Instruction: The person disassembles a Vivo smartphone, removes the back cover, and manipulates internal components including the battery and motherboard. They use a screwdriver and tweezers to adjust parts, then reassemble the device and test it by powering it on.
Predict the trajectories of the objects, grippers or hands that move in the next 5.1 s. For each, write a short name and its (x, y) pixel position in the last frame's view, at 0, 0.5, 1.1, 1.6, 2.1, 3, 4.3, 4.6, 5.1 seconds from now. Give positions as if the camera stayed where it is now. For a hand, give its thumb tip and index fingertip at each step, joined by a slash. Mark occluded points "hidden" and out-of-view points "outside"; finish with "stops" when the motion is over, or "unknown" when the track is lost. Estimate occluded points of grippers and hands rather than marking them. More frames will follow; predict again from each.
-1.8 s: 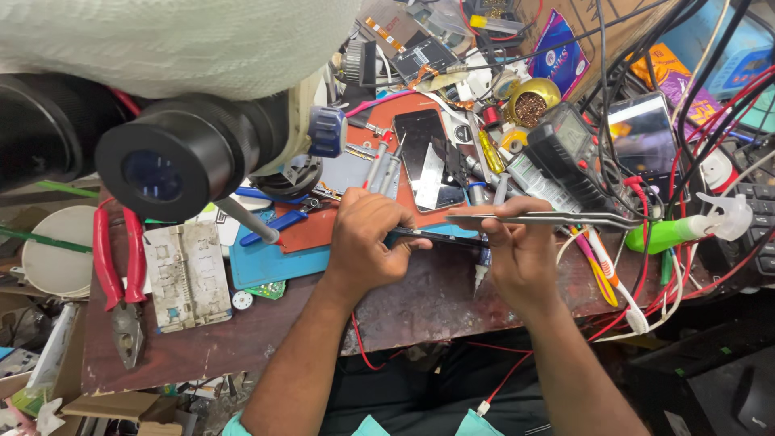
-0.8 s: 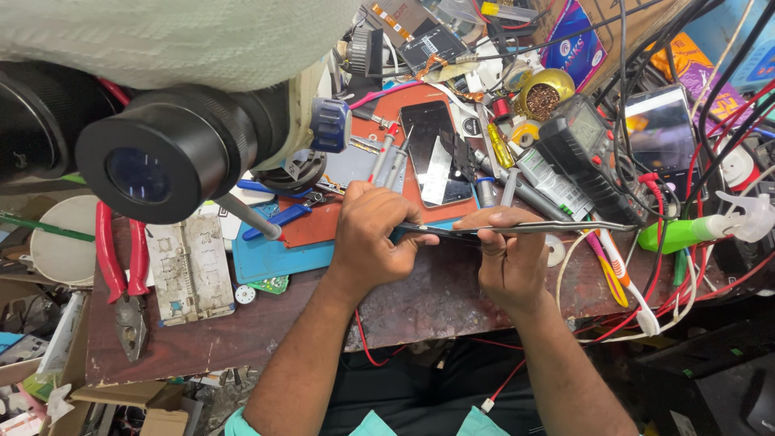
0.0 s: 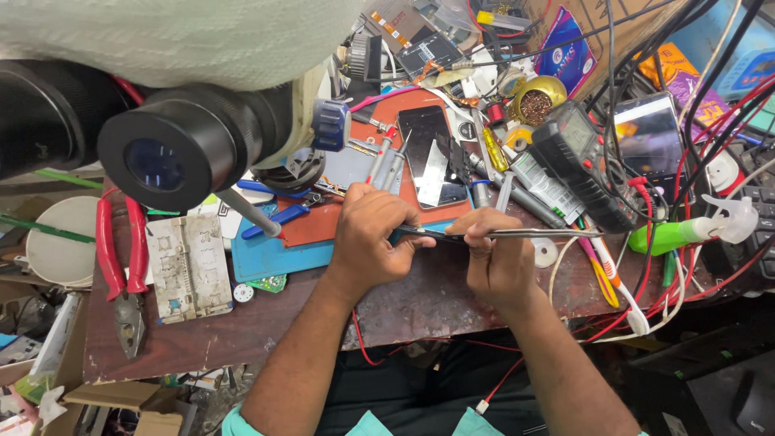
long metal tweezers: (518, 234) (537, 232) (523, 247) (523, 248) (513, 247) stops

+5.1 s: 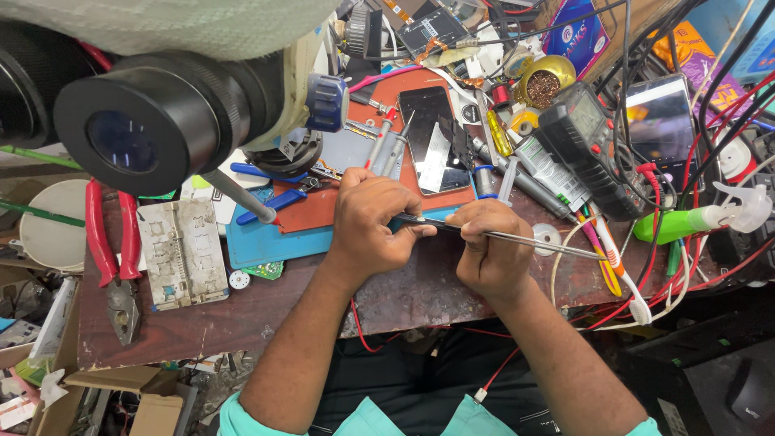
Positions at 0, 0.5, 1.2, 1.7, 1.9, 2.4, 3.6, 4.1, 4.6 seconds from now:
opened smartphone with exposed battery: (436, 224) (436, 224) (435, 224) (435, 224) (436, 224) (436, 225) (437, 225) (438, 224) (452, 228)
long metal tweezers: (515, 239) (515, 242) (513, 240) (513, 243) (512, 243) (511, 245) (512, 252) (510, 253) (583, 214)
right hand: (460, 221)/(471, 221) (462, 220)/(472, 222) (463, 219)/(471, 222) (462, 221)/(470, 225) (460, 221)/(470, 225) (462, 220)/(469, 224) (463, 223)/(472, 228) (465, 220)/(473, 226) (563, 237)/(557, 217)

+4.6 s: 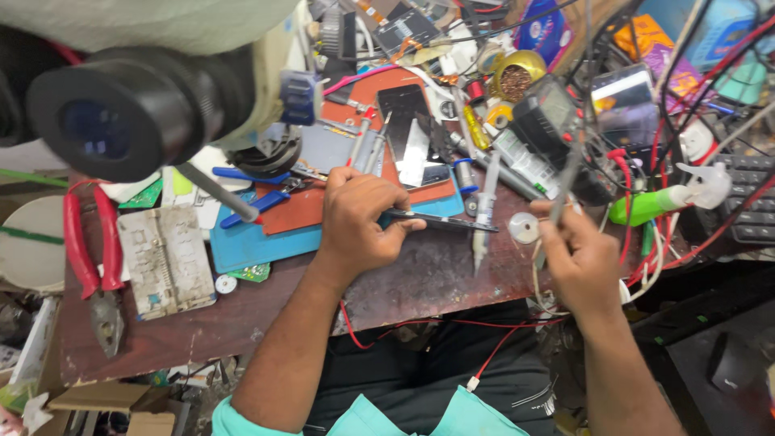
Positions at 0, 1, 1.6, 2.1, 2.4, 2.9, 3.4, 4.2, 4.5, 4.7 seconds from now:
opened smartphone with exposed battery: (436, 222) (417, 228) (416, 235) (408, 234) (415, 233) stops
long metal tweezers: (559, 200) (503, 198) stops
left hand: (426, 222)/(400, 211) (399, 255)/(385, 238) (399, 247)/(381, 221) (407, 246)/(383, 224) (407, 244)/(381, 220) (410, 241)/(385, 219) stops
right hand: (544, 225)/(538, 207) (478, 297)/(486, 263) (507, 304)/(507, 290) (464, 269)/(460, 259) (453, 226)/(449, 214) (452, 233)/(448, 222) (440, 236)/(437, 224) stops

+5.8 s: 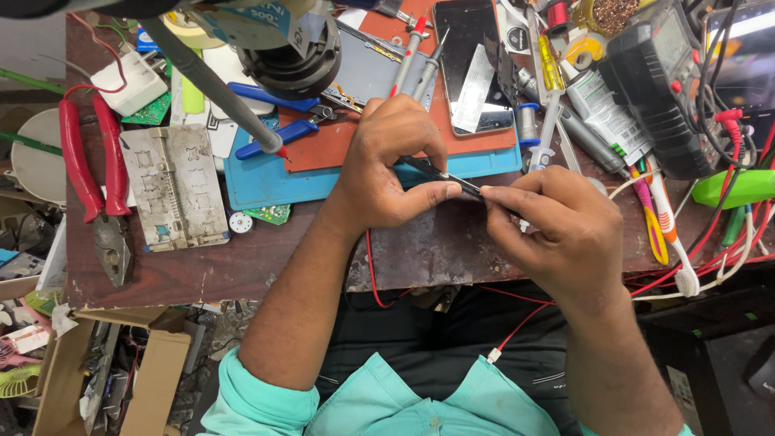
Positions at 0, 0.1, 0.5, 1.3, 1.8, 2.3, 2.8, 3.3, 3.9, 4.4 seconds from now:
opened smartphone with exposed battery: (463, 185) (462, 185) (463, 187) (465, 187) (465, 189) (461, 187) (461, 188) (461, 187) (455, 189) (445, 187)
left hand: (457, 197)/(430, 174) (457, 197)/(430, 174) (453, 198)/(428, 173) (457, 196)/(430, 174) (456, 201)/(427, 175) (453, 197)/(427, 172) (453, 198)/(427, 173) (454, 198)/(431, 174) (443, 200)/(421, 174) (435, 200)/(415, 174)
right hand: (495, 209)/(493, 189) (496, 208)/(493, 190) (495, 205)/(493, 189) (492, 205)/(489, 191) (496, 205)/(491, 187) (497, 205)/(488, 188) (482, 208)/(482, 188) (491, 206)/(490, 190) (482, 207)/(481, 193) (469, 203)/(469, 191)

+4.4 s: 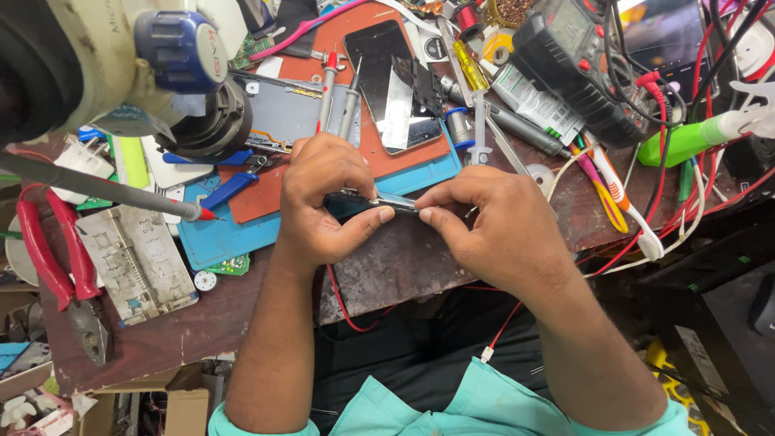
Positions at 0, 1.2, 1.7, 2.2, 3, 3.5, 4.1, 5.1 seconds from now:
right hand: (424, 215)/(423, 202) (425, 214)/(423, 204) (424, 215)/(424, 204) (429, 210)/(430, 199) (436, 207)/(420, 196) (435, 201)/(416, 195) (441, 202)/(437, 195) (431, 212)/(430, 207)

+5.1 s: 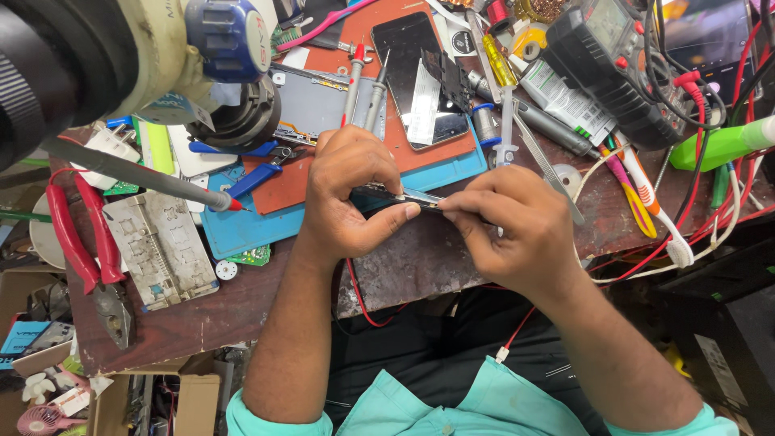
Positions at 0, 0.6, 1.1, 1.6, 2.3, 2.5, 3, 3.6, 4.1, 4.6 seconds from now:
opened smartphone with exposed battery: (423, 200) (422, 201) (429, 201) (429, 204) (421, 207) (419, 207) (415, 217) (422, 218) stops
left hand: (416, 216)/(389, 195) (415, 215)/(390, 194) (421, 206)/(418, 199) (417, 220)/(419, 211) (415, 226)/(421, 223) (415, 230)/(419, 228) (414, 252)/(425, 248) (425, 253)/(420, 265) (424, 256)/(430, 253) (421, 250)/(438, 248)
right hand: (453, 209)/(452, 204) (451, 208)/(452, 202) (450, 208)/(451, 202) (465, 222)/(446, 208) (456, 213)/(459, 209) (458, 218)/(465, 215) (466, 210)/(475, 206) (485, 194)/(494, 191) (490, 195)/(499, 192) (497, 194)/(510, 192)

